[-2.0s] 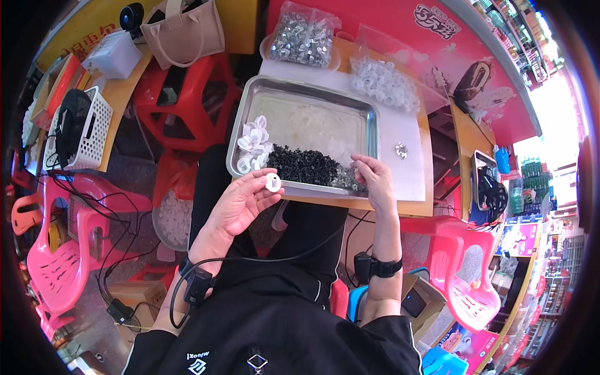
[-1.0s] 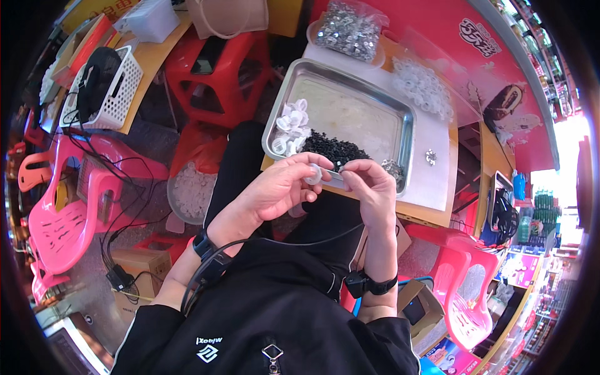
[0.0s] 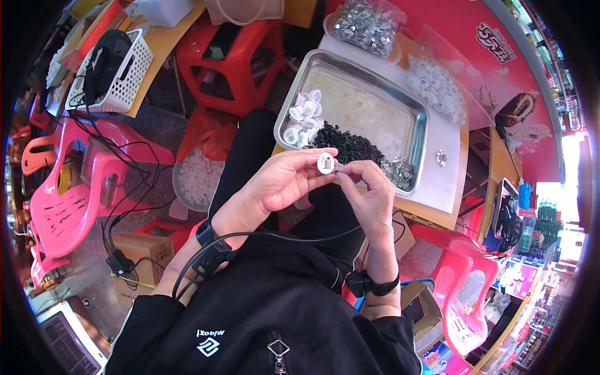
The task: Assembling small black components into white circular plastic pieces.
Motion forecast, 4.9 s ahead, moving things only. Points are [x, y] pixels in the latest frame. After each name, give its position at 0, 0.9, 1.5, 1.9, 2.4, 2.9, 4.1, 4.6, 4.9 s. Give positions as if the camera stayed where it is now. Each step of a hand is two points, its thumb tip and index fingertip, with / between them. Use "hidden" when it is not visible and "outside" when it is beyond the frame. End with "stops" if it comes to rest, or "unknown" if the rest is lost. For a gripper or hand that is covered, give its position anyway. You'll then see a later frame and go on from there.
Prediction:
white circular plastic piece: [325, 163] [324, 166] [322, 163] [316, 157] [313, 157] [310, 156] [317, 154] stops
small metal clip: [337, 169] [325, 168] hidden hidden hidden [310, 156] [317, 154] stops
left hand: [316, 149]/[334, 150] [316, 153]/[331, 154] [312, 151]/[328, 152] [305, 148]/[319, 146] [302, 149]/[315, 148] [297, 144]/[313, 144] [304, 141]/[321, 142] stops
right hand: [340, 174]/[343, 169] [330, 173]/[332, 169] [328, 176]/[325, 161] [319, 181]/[316, 160] [310, 178]/[311, 158] [363, 134]/[364, 130] [364, 139]/[360, 133] [367, 144]/[364, 136] [366, 144]/[362, 138]

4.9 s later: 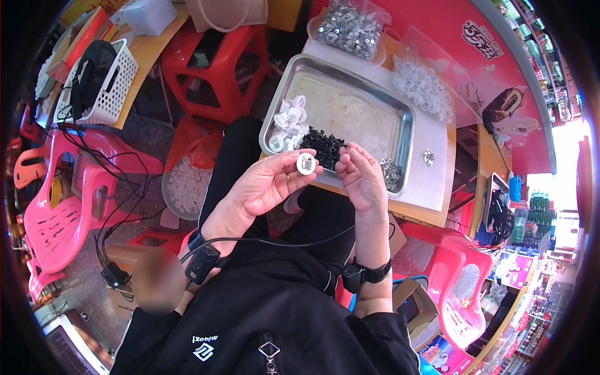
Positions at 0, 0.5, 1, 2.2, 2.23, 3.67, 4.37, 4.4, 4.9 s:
white circular plastic piece: [306, 164] [291, 151] [285, 151] [305, 163] [305, 163] [312, 172] [313, 165] [314, 164] [323, 169]
small metal clip: [306, 164] [291, 151] [285, 151] [305, 163] [305, 163] hidden hidden hidden hidden
small black component: hidden hidden hidden [343, 148] [339, 152] [314, 166] hidden hidden hidden
left hand: [292, 152]/[309, 152] [278, 143]/[295, 142] [271, 140]/[288, 140] [290, 150]/[305, 153] [290, 151]/[305, 154] [300, 161]/[305, 157] [301, 169]/[301, 163] [301, 169]/[301, 163] [309, 176]/[310, 171]
right hand: [352, 148]/[348, 142] [350, 138]/[349, 136] [336, 137]/[336, 134] [343, 152]/[342, 149] [340, 155]/[339, 151] [319, 167]/[319, 163] [315, 170]/[322, 168] [315, 171]/[322, 169] [321, 176]/[331, 177]

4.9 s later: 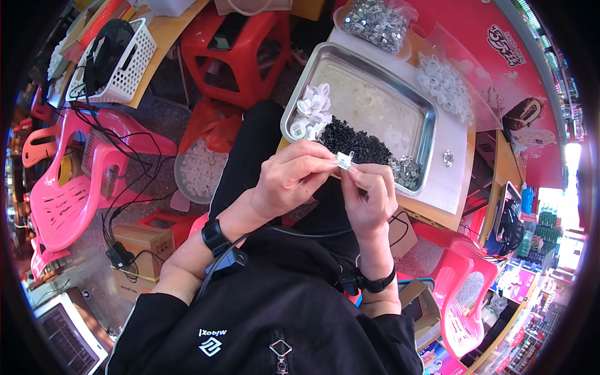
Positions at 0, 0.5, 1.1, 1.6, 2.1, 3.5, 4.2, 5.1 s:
white circular plastic piece: [344, 161] [467, 72] hidden hidden hidden hidden hidden hidden
white circular plastic piece: hidden hidden hidden [349, 108] [324, 139] [325, 148] hidden hidden
small metal clip: hidden hidden hidden hidden hidden hidden [357, 170] [344, 144]
left hand: [330, 167]/[331, 162] [277, 125]/[283, 122] [271, 122]/[277, 120] [308, 125]/[313, 110] [314, 134]/[324, 127] [315, 140]/[325, 136] [351, 166]/[354, 165] [337, 145]/[340, 143]
right hand: [341, 168]/[352, 170] [471, 71]/[472, 70] [333, 89]/[326, 78] [351, 112]/[344, 115] [384, 149]/[385, 144] [413, 169]/[411, 167] [360, 170]/[356, 169] [348, 149]/[352, 144]

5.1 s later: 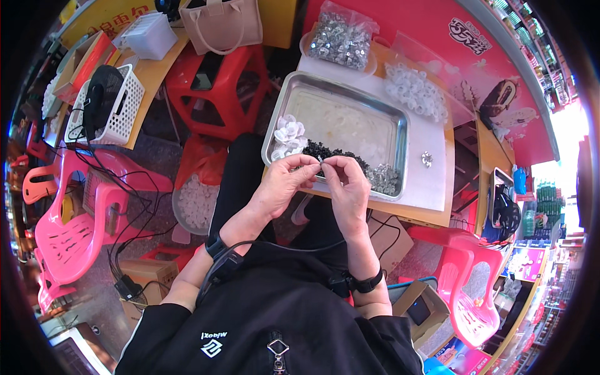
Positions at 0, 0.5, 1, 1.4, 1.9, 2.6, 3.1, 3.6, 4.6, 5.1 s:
white circular plastic piece: hidden hidden [312, 181] [315, 169] [314, 168] [312, 167] [308, 164] [310, 166] [304, 169] [303, 169]
small metal clip: [321, 163] [317, 166] [317, 173] [322, 173] [315, 171] hidden hidden [310, 167] [304, 169] hidden
left hand: [314, 164]/[317, 162] [308, 159]/[313, 159] [308, 163]/[314, 167] [304, 162]/[317, 156] [304, 163]/[316, 156] [302, 161]/[313, 154] [297, 160]/[308, 153] [297, 158]/[309, 155] [295, 166]/[307, 159] [298, 165]/[305, 159]
right hand: [324, 167]/[327, 162] [324, 170]/[326, 164] [323, 175]/[324, 169] [327, 173]/[329, 167] [318, 177]/[321, 170] [314, 178]/[315, 166] [307, 181]/[307, 166] [326, 182]/[329, 169] [349, 157]/[340, 152] [309, 176]/[313, 163]

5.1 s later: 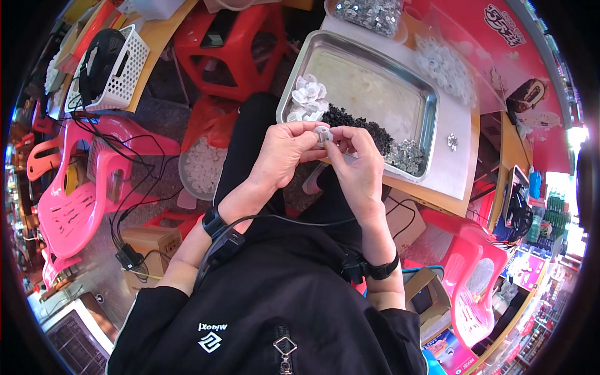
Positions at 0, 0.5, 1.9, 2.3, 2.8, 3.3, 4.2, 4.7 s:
white circular plastic piece: [322, 136] [337, 138] [321, 134] [332, 139] [332, 142] [329, 142] [330, 147] [332, 150]
small metal clip: hidden hidden [321, 134] [331, 140] [332, 143] [329, 143] [330, 148] [332, 151]
small black component: hidden hidden [378, 127] [385, 135] [376, 134] [365, 135] [369, 140] [350, 143]
left hand: [316, 131]/[325, 125] [327, 136]/[339, 129] [307, 126]/[321, 121] [317, 128]/[332, 126] [317, 131]/[332, 129] [316, 131]/[331, 129] [317, 133]/[332, 133] [320, 134]/[335, 139]
right hand: [328, 144]/[334, 130] [333, 138]/[339, 132] [382, 124]/[380, 121] [391, 135]/[385, 124] [384, 136]/[382, 124] [373, 137]/[369, 122] [376, 143]/[371, 133] [355, 143]/[357, 135]

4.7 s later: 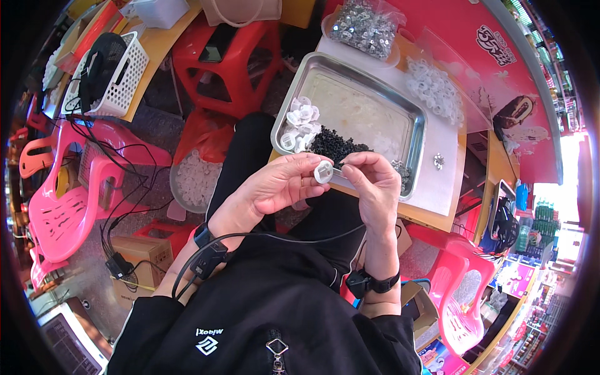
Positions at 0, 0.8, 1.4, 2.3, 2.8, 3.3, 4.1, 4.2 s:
white circular plastic piece: [323, 172] [320, 180] [321, 173] [319, 160] [324, 159] [445, 81] hidden hidden
small black component: [341, 165] [323, 174] [322, 169] hidden hidden hidden hidden hidden
left hand: [313, 157]/[326, 161] [314, 161]/[324, 168] [314, 157]/[321, 158] [311, 163]/[312, 158] [312, 167]/[311, 163] [286, 145]/[289, 137] [261, 131]/[268, 129] [263, 131]/[271, 129]
right hand: [345, 166]/[348, 158] [330, 178]/[327, 154] [324, 170]/[324, 162] [323, 165]/[327, 162] [326, 166]/[334, 169] [445, 85]/[444, 82] [328, 113]/[328, 114] [335, 112]/[335, 113]

